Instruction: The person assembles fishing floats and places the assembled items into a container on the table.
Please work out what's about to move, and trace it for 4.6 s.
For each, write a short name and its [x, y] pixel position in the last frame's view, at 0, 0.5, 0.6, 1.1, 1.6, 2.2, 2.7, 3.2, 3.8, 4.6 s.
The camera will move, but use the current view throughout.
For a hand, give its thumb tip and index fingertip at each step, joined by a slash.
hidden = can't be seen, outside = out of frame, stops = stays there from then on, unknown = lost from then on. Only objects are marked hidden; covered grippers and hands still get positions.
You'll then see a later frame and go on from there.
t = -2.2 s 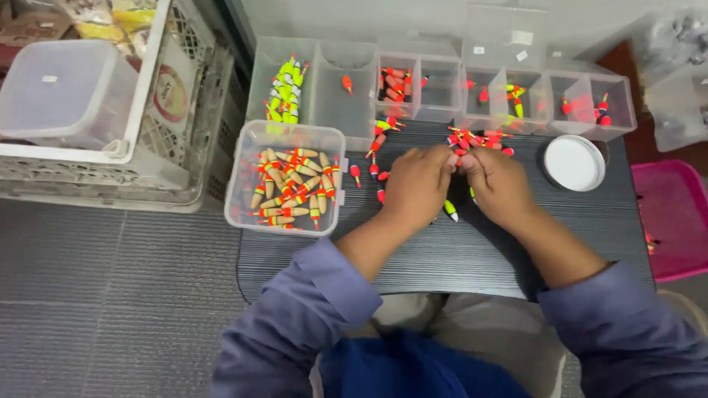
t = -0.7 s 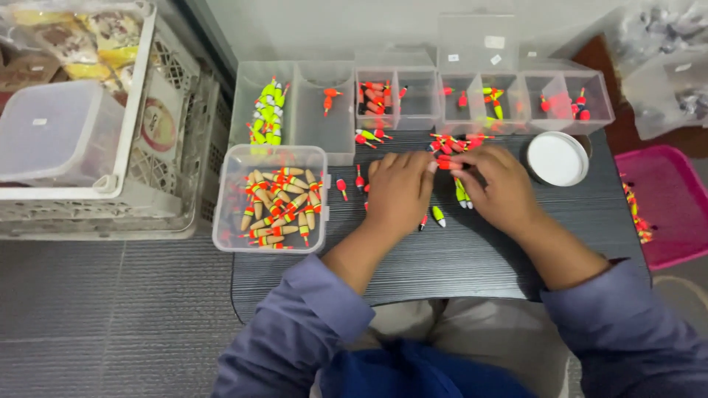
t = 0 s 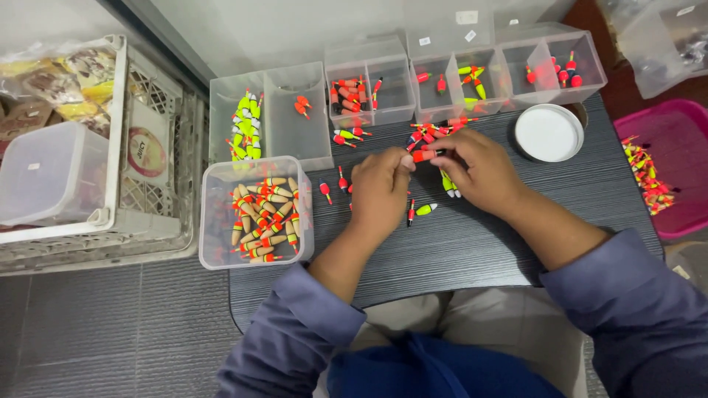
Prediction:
long orange float with black tip: [425, 156] [423, 155] [424, 156] [423, 158] [422, 157] [422, 159] [426, 159] [425, 161] [423, 159] [417, 138]
left hand: [408, 159]/[411, 169] [406, 158]/[411, 172] [408, 159]/[412, 172] [405, 158]/[410, 172] [403, 158]/[409, 172] [403, 158]/[409, 175] [407, 160]/[413, 175] [407, 161]/[413, 176] [403, 158]/[410, 176] [404, 161]/[399, 156]
right hand: [434, 159]/[433, 146] [431, 165]/[430, 144] [435, 160]/[432, 147] [433, 164]/[430, 150] [433, 163]/[432, 148] [435, 163]/[433, 150] [432, 167]/[434, 148] [436, 160]/[435, 153] [431, 167]/[434, 148] [428, 134]/[433, 126]

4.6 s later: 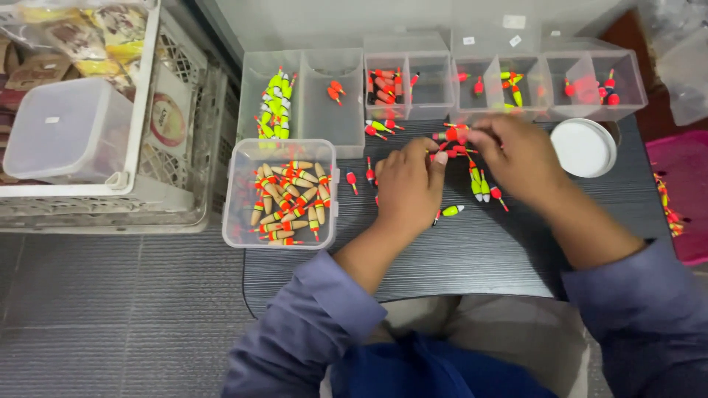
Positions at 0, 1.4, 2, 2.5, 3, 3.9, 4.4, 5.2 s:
left hand: [441, 157]/[436, 151] [461, 164]/[456, 154] [462, 168]/[458, 152] [462, 166]/[459, 154] [463, 165]/[461, 151] [462, 164]/[460, 153] [461, 163]/[460, 150] [465, 166]/[462, 141]
right hand: [468, 132]/[472, 125] [471, 151]/[470, 166] [473, 153]/[468, 165] [475, 154]/[469, 166] [472, 155]/[470, 166] [474, 154]/[468, 163] [472, 154]/[469, 163] [477, 150]/[476, 157]

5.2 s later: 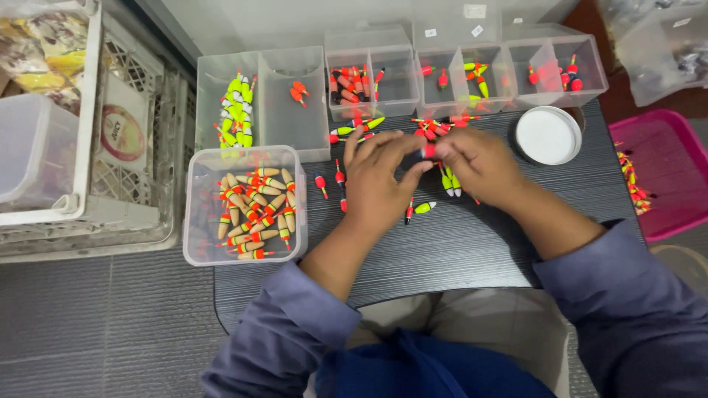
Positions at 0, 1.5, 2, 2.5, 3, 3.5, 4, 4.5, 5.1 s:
left hand: [429, 164]/[422, 140] [424, 166]/[416, 155] [426, 163]/[420, 156] stops
right hand: [441, 148]/[441, 154] [431, 161]/[426, 160] [436, 152]/[429, 158] [436, 155]/[435, 160] [441, 154]/[440, 160] stops

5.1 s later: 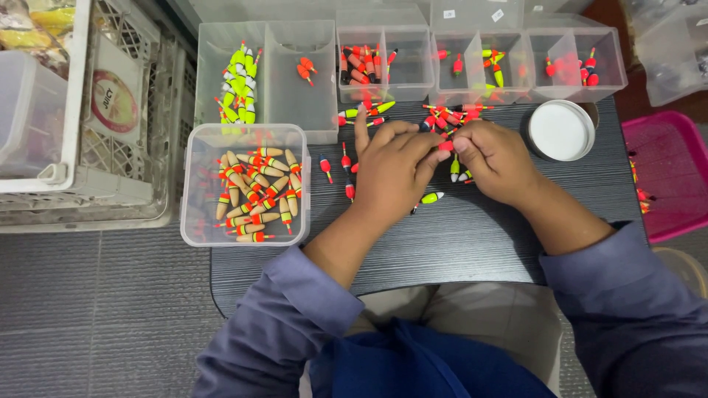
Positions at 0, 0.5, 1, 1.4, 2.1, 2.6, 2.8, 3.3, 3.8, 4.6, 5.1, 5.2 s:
slim red and black float: [415, 208] [415, 208] [415, 208] [415, 208] [415, 208] [415, 208] [421, 192] [439, 144] stops
left hand: [445, 151]/[439, 141] [446, 152]/[441, 139] [444, 150]/[439, 140] [444, 152]/[437, 141] [423, 140]/[425, 114] [415, 135]/[418, 112] [420, 136]/[420, 116] [432, 143]/[429, 148] [438, 145]/[436, 137] [440, 146]/[435, 141] [443, 150]/[437, 141] [441, 153]/[440, 139]
right hand: [458, 140]/[456, 149] [458, 142]/[453, 149] [458, 140]/[452, 147] [454, 143]/[451, 148] [488, 100]/[480, 68] [420, 212]/[425, 191] [423, 195]/[430, 183] [447, 146]/[446, 140] [453, 139]/[450, 144] stops

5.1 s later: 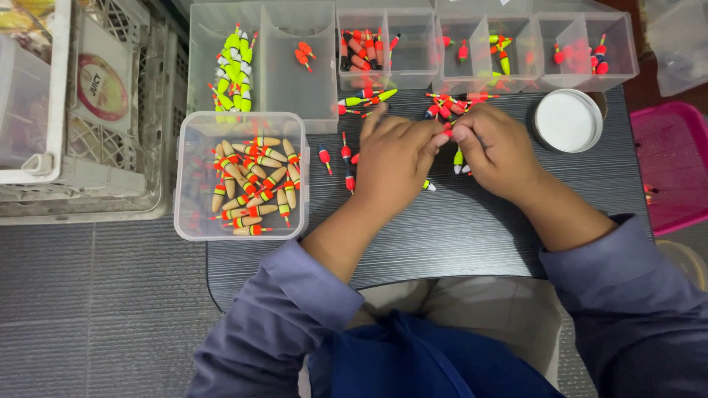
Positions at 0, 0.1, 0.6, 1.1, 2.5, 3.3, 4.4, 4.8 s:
slim red and black float: [447, 133] [447, 133] [447, 135] [449, 134] [446, 133] [439, 131] [411, 31] [411, 31]
right hand: [458, 128]/[456, 137] [459, 128]/[456, 138] [460, 131]/[456, 139] [462, 131]/[457, 137] [458, 133]/[452, 140] [452, 128]/[453, 144] [441, 139]/[439, 124] [458, 129]/[456, 149]

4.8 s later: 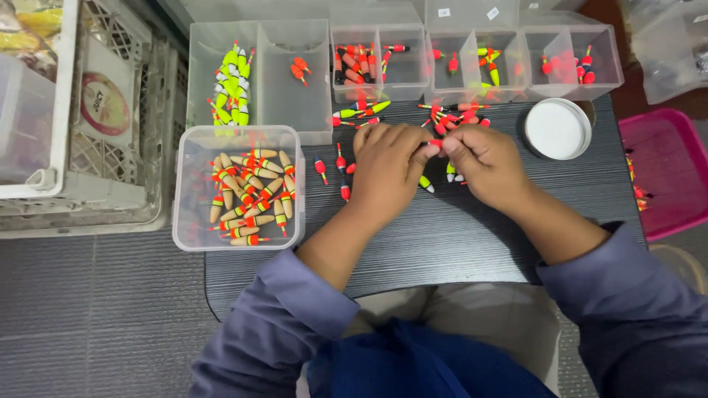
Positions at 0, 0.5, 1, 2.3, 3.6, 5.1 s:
round red float with navy base: [435, 144] [437, 146] [437, 146] [441, 144] [440, 143] [593, 46]
right hand: [445, 140]/[444, 159] [444, 139]/[443, 156] [451, 134]/[451, 164] [454, 132]/[453, 164] [453, 135]/[452, 164] [518, 127]/[515, 120]

